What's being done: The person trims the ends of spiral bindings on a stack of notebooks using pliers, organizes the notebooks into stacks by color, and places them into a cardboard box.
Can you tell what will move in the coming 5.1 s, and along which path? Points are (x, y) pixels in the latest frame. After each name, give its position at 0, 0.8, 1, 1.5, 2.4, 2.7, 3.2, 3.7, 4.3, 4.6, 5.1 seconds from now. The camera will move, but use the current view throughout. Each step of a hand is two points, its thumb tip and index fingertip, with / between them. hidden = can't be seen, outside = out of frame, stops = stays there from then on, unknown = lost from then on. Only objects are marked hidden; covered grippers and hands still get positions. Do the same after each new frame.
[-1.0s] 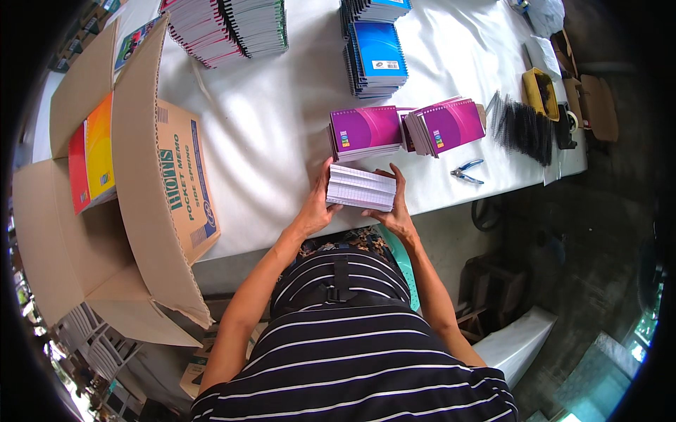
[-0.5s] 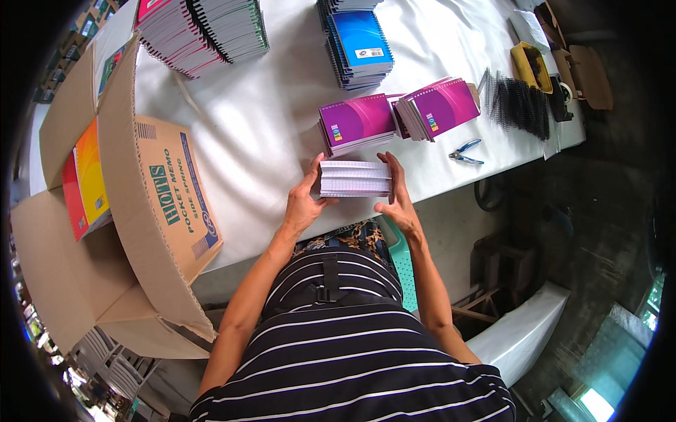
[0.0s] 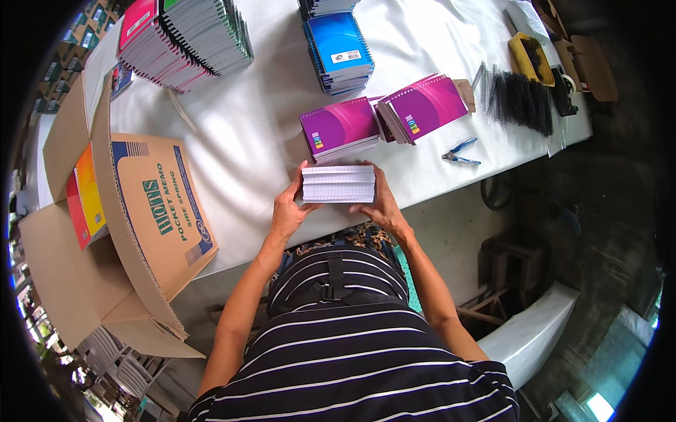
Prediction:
stack of purple notebooks: (338, 184) (326, 123) (326, 120) (331, 122) (342, 125) hidden hidden hidden hidden hidden hidden
stack of purple notebooks: (426, 107) (426, 107) (426, 107) (417, 109) (450, 98) (330, 117) (339, 125) (338, 128) (340, 127) (331, 133) (317, 129)
stack of purple notebooks: hidden hidden hidden hidden (429, 103) (429, 103) (436, 101) (421, 104) (412, 107) stops
left hand: (325, 206)/(304, 161) (307, 120)/(307, 129) (308, 121)/(306, 131) (298, 118)/(305, 136) (305, 121)/(279, 103) (318, 125)/(278, 103) (325, 131)/(288, 111) (319, 127)/(280, 110) (301, 114)/(275, 108) (274, 127)/(276, 117) (290, 138)/(297, 127)
right hand: (347, 217)/(367, 161) (340, 107)/(366, 101) (368, 104)/(381, 90) (440, 92)/(434, 92) (473, 86)/(467, 99) (393, 110)/(411, 98) (448, 96)/(459, 96) (429, 101)/(444, 89) (428, 107)/(449, 91) (447, 213)/(441, 217) (379, 284)/(375, 284)

